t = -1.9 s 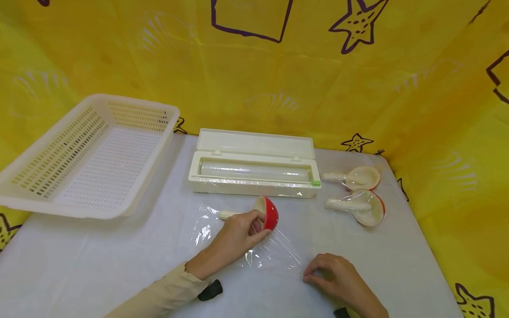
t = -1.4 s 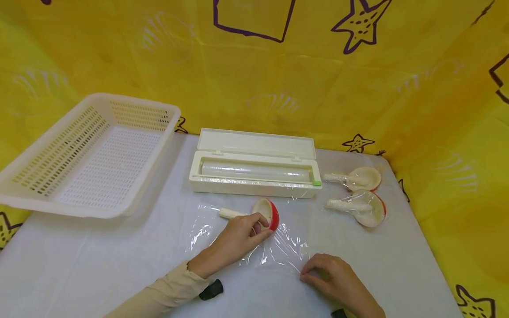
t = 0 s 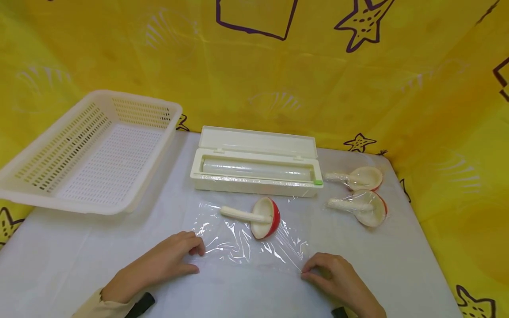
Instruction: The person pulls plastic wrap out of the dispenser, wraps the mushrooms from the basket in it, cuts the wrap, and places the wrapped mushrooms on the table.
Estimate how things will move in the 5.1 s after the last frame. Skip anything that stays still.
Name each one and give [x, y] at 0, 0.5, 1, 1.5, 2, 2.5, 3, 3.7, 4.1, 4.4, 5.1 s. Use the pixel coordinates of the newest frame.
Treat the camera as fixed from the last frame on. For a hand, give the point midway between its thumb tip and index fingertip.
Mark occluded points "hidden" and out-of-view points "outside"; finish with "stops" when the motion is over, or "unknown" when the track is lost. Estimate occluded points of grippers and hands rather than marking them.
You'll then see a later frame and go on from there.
red-capped toy mushroom: [259, 218] [259, 218] [259, 218] [259, 218] [260, 208] [261, 209] [261, 209] [261, 212] [265, 210] [269, 204] [274, 194]
sheet of clear plastic wrap: [250, 238] [251, 236] [251, 225] [252, 218] [255, 206] [254, 204] [254, 209] [254, 213] [256, 209] [259, 204] [262, 194]
left hand: [196, 268] [191, 260] [195, 235] [204, 213] [211, 196] [219, 192] [227, 211] [228, 215] [229, 211] [234, 204] [237, 202]
right hand: [301, 280] [302, 278] [312, 255] [310, 231] [304, 210] [293, 199] [275, 212] [267, 221] [271, 215] [273, 210] [275, 195]

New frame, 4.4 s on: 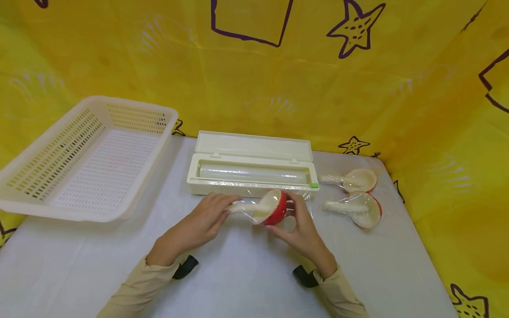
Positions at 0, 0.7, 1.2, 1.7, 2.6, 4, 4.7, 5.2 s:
red-capped toy mushroom: [266, 208] [270, 197] [272, 184] [274, 165] [278, 155] [281, 148] [281, 165] [280, 170]
sheet of clear plastic wrap: [256, 208] [259, 198] [259, 186] [259, 169] [261, 161] [263, 155] [262, 171] [262, 171]
left hand: [232, 208] [234, 206] [233, 187] [234, 169] [235, 162] [235, 156] [233, 170] [239, 172]
right hand: [270, 213] [272, 198] [269, 188] [273, 166] [275, 155] [280, 148] [278, 166] [282, 170]

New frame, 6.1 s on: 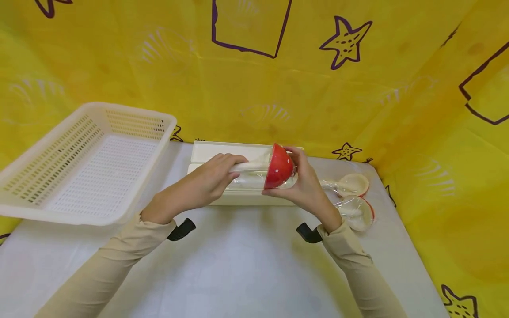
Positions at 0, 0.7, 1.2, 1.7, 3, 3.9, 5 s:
red-capped toy mushroom: [273, 167] [274, 167] [274, 164] [275, 158] [276, 142] [279, 146] [280, 215]
white plastic wrap dispenser: [247, 180] [247, 180] [247, 180] [247, 180] [248, 200] [250, 201] [247, 207]
sheet of clear plastic wrap: [257, 172] [258, 172] [258, 171] [257, 165] [258, 151] [259, 155] [260, 225]
left hand: [239, 170] [239, 171] [234, 170] [234, 165] [232, 148] [234, 154] [237, 227]
right hand: [271, 171] [268, 169] [268, 165] [269, 160] [270, 144] [273, 149] [278, 219]

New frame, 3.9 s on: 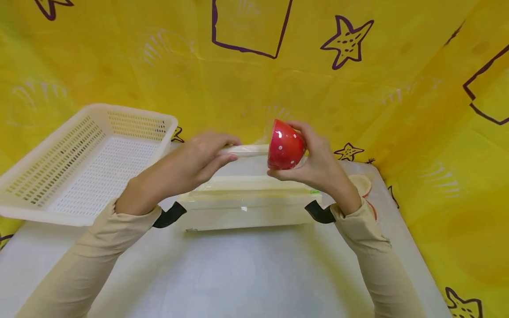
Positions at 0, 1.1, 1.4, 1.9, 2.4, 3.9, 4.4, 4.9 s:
red-capped toy mushroom: [279, 147] [281, 217] [279, 244] [271, 268] [265, 276] [262, 270] [266, 265] [266, 265]
white plastic wrap dispenser: [251, 202] [247, 209] [251, 216] stops
sheet of clear plastic wrap: [259, 156] [261, 229] [259, 254] [252, 271] [249, 278] [250, 272] [255, 265] [255, 265]
left hand: [234, 155] [237, 228] [238, 253] [235, 284] [232, 292] [229, 279] [251, 249] [278, 230]
right hand: [274, 149] [279, 220] [276, 247] [268, 270] [266, 281] [280, 269] [302, 249] [312, 228]

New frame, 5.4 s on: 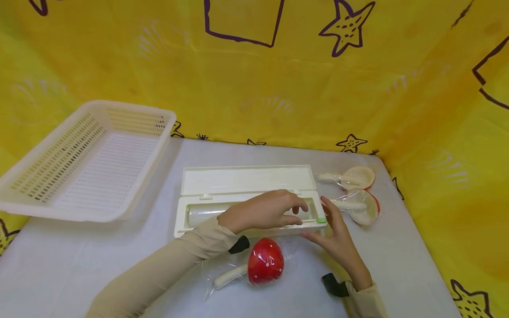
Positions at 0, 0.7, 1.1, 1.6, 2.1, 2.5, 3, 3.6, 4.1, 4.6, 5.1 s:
sheet of clear plastic wrap: [246, 267] [246, 267] [246, 267] [246, 267] [246, 267] [246, 267] [246, 267] [246, 267] [246, 267] [246, 267] [242, 249]
left hand: [303, 221] [319, 224] [326, 225] [312, 225] [292, 227] [272, 228] [252, 230] [204, 234] [178, 235] [183, 239] [188, 241]
right hand: [312, 217] [311, 217] [310, 218] [313, 217] [313, 218] [312, 218] [312, 217] [313, 218] [313, 218] [312, 220] [314, 234]

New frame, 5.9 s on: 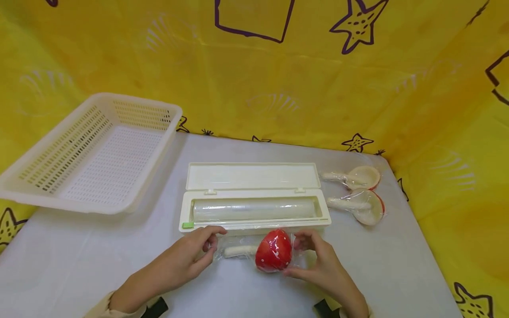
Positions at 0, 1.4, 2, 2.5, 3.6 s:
red-capped toy mushroom: [267, 251] [269, 258] [268, 258] [272, 264] [278, 263]
sheet of clear plastic wrap: [254, 249] [259, 260] [260, 260] [266, 266] [270, 263]
left hand: [216, 245] [234, 263] [236, 266] [244, 273] [240, 266]
right hand: [285, 256] [286, 278] [284, 262] [283, 255] [292, 258]

